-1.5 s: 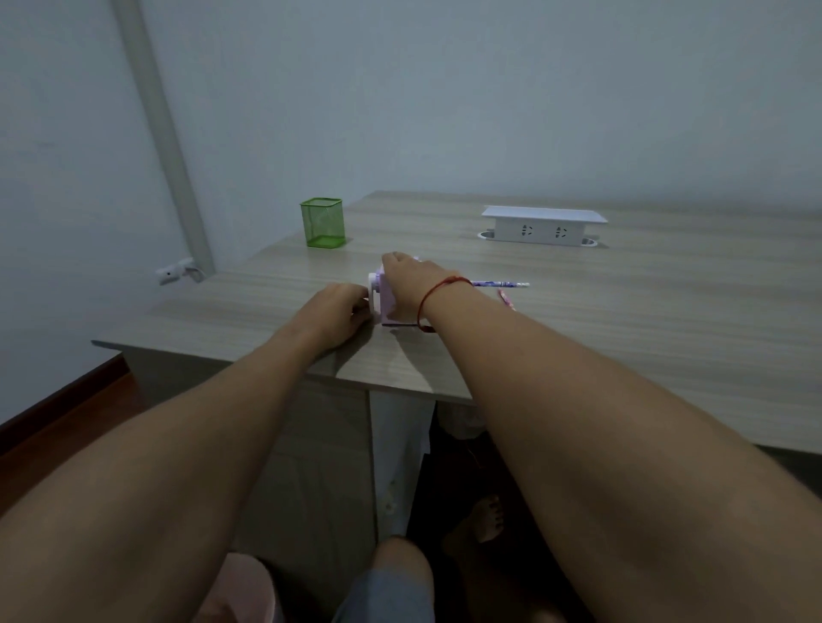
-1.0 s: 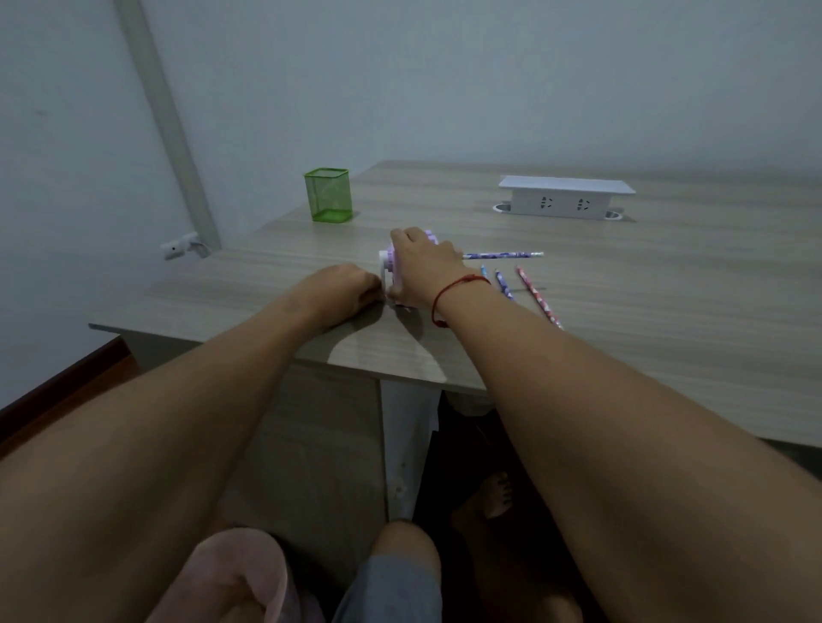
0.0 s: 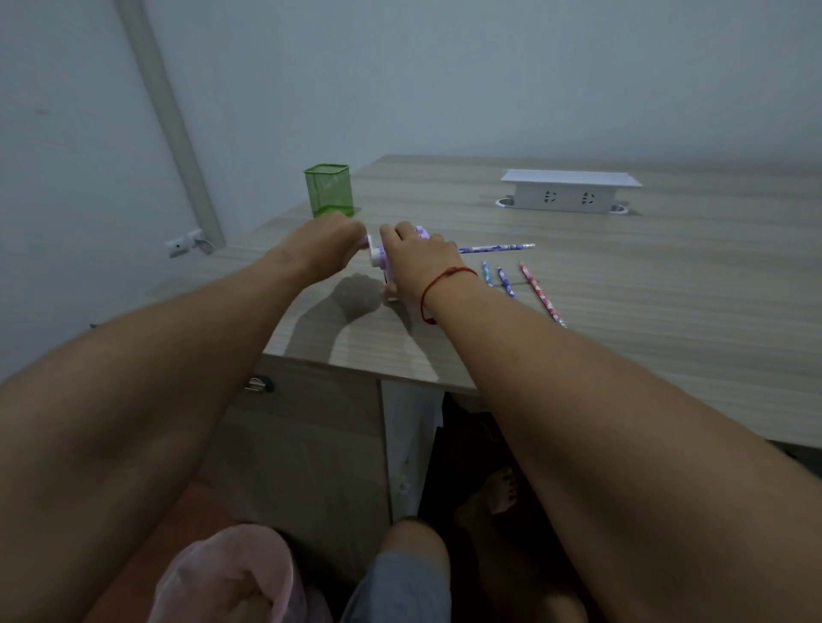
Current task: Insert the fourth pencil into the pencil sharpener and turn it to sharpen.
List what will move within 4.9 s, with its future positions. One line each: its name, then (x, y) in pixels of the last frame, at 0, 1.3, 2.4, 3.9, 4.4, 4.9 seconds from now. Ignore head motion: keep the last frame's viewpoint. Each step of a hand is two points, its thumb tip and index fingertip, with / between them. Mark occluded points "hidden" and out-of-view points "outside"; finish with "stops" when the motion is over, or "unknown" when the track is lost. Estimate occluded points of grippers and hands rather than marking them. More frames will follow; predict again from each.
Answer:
left hand: (364, 236)/(352, 248) (356, 242)/(355, 255) (365, 216)/(361, 220) (361, 220)/(354, 228) (372, 254)/(363, 259) (380, 282)/(379, 290)
right hand: (386, 286)/(388, 236) (382, 286)/(392, 233) (387, 261)/(394, 228) (388, 270)/(392, 224) (388, 277)/(396, 226) (386, 265)/(395, 226)

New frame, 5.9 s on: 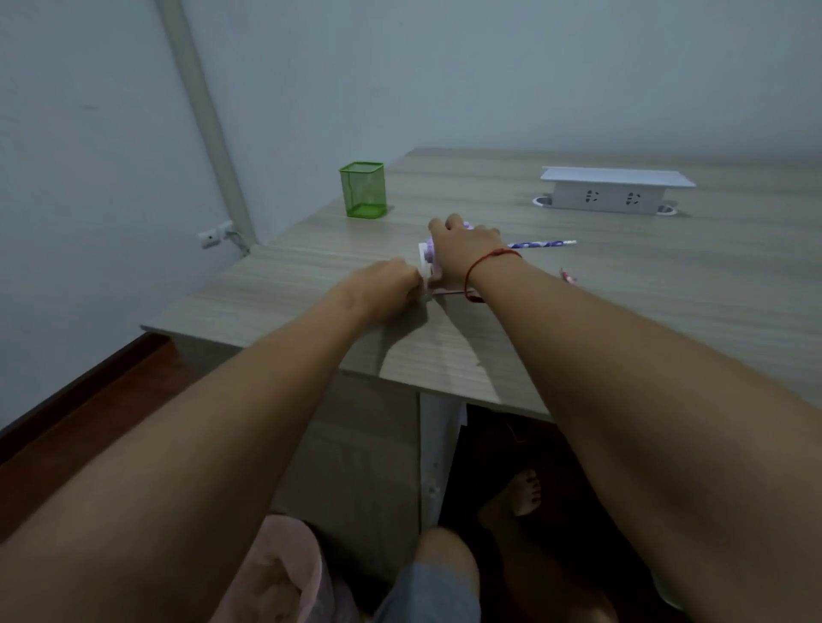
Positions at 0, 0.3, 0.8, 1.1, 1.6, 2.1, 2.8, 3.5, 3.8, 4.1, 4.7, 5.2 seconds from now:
left hand: (419, 289)/(416, 296) (412, 267)/(408, 266) (421, 217)/(399, 223) (412, 245)/(408, 254) (417, 275)/(414, 272) (419, 237)/(411, 244) (425, 280)/(421, 283) (413, 238)/(406, 244) (414, 236)/(399, 244) (420, 216)/(400, 227) (420, 278)/(421, 278) (412, 259)/(412, 258)
right hand: (428, 278)/(437, 230) (431, 280)/(435, 230) (434, 281)/(439, 226) (431, 283)/(436, 231) (434, 275)/(437, 228) (432, 275)/(438, 228) (435, 277)/(439, 226) (441, 266)/(442, 226) (437, 273)/(437, 223) (436, 270)/(437, 222) (428, 269)/(438, 226) (426, 271)/(438, 222)

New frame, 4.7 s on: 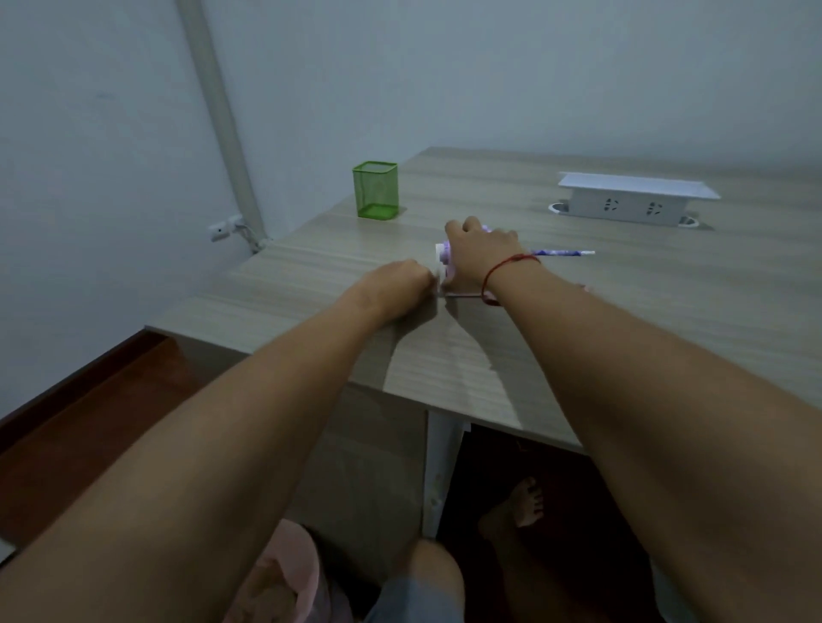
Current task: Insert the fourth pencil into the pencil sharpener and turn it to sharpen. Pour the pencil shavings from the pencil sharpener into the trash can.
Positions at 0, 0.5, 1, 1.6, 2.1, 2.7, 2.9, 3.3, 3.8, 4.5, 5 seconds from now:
lilac crank pencil sharpener: (457, 263) (457, 263) (461, 273) (459, 288) (458, 284) (465, 286) (466, 285) (465, 284) (457, 280) (484, 288) (480, 289)
purple patterned pencil: (557, 253) (557, 253) (557, 253) (557, 253) (587, 280) (559, 285) (562, 280) (556, 285) (604, 292) (640, 326) (635, 326)
left hand: (431, 287)/(432, 286) (425, 268)/(424, 266) (432, 290)/(430, 300) (425, 299)/(423, 307) (428, 256)/(427, 229) (460, 245)/(465, 253) (461, 246)/(466, 256) (460, 245)/(463, 261) (446, 239)/(451, 251) (475, 248)/(481, 257) (474, 231)/(473, 226)
right hand: (440, 278)/(452, 233) (438, 280)/(452, 229) (441, 288)/(455, 241) (452, 309)/(457, 244) (504, 266)/(497, 262) (529, 257)/(515, 254) (533, 249)/(514, 247) (538, 255)/(520, 253) (596, 265)/(578, 265) (629, 291)/(627, 295) (578, 272)/(577, 271)

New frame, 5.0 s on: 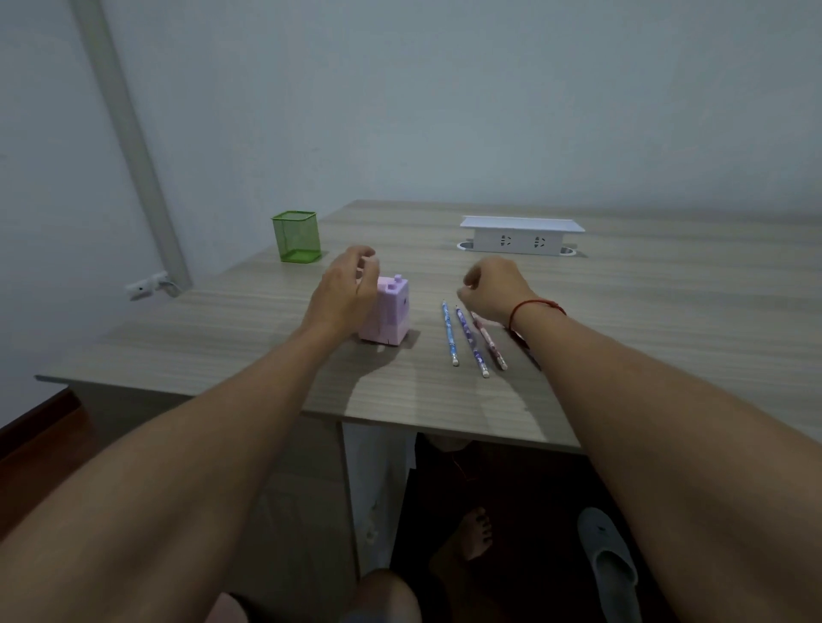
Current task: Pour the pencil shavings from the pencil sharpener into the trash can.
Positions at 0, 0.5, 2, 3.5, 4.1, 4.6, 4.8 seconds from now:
lilac crank pencil sharpener: (385, 310) (370, 309) (362, 302) stops
pink shavings drawer: hidden hidden (233, 277) outside outside stops
left hand: (372, 259)/(375, 256) (367, 281)/(368, 279) (210, 276)/(210, 263) outside outside outside outside
right hand: (466, 290)/(468, 290) (382, 340)/(390, 321) (236, 312)/(254, 280) outside outside outside outside

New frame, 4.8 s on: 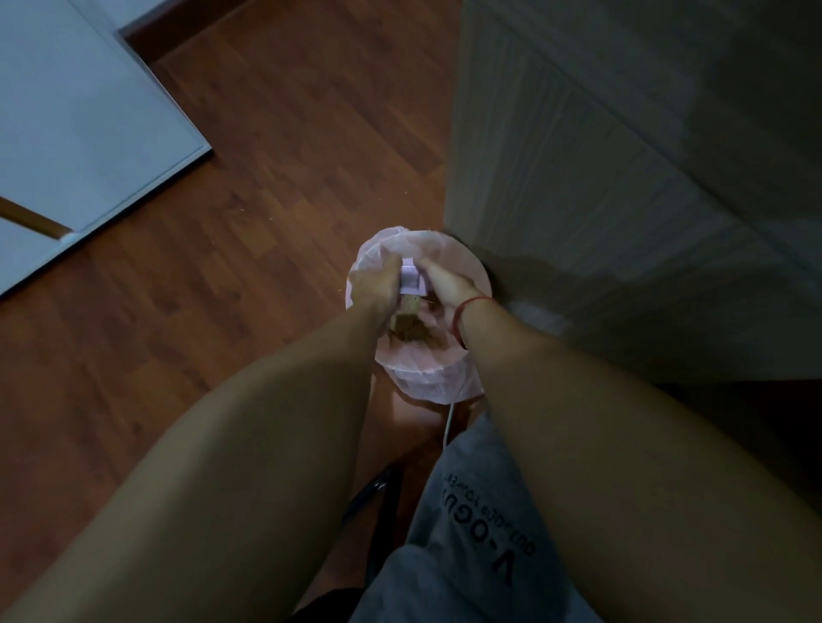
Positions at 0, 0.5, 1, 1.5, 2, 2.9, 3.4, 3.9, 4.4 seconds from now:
pink shavings drawer: (412, 277) (409, 277) (411, 278) (416, 274) (415, 279) (384, 129) hidden hidden hidden
left hand: (389, 246)/(389, 268) (391, 243)/(373, 271) (390, 243)/(375, 270) (398, 241)/(391, 265) (397, 246)/(397, 272) (328, 114)/(363, 114) unknown
right hand: (418, 260)/(421, 283) (405, 259)/(409, 280) (413, 263)/(416, 282) (421, 258)/(420, 279) (411, 258)/(414, 279) (382, 183)/(425, 94) unknown

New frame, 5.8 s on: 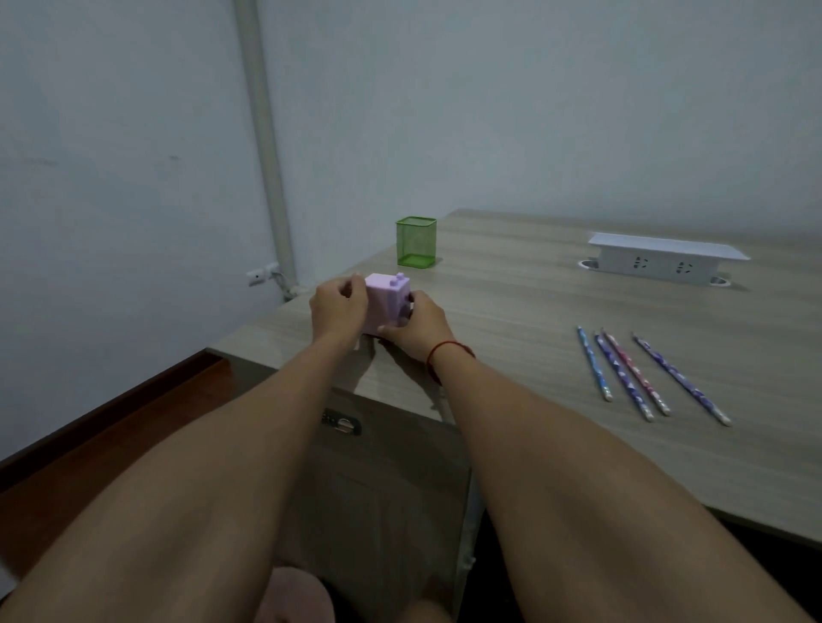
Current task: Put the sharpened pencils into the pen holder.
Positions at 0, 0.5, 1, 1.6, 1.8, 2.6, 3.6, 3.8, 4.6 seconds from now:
blue patterned pencil: (593, 362) (593, 362) (593, 362) (556, 344) (541, 340) (441, 184) (404, 215) (415, 220) (453, 234)
purple patterned pencil: (623, 375) (623, 375) (623, 375) (617, 376) (605, 372) (493, 209) (431, 210) (424, 221) (448, 236)
left hand: (354, 274)/(356, 278) (372, 250)/(359, 247) (590, 325)/(569, 342) (549, 344)/(535, 329) (537, 336)/(525, 330) (445, 179)/(437, 188) (405, 211)/(399, 208) (404, 210)/(396, 205) (602, 294)/(563, 291)
right hand: (379, 332)/(395, 303) (422, 313)/(454, 278) (636, 329)/(645, 331) (601, 365)/(630, 359) (593, 351)/(614, 351) (482, 199)/(488, 202) (431, 206)/(434, 205) (438, 206)/(439, 205) (675, 298)/(692, 316)

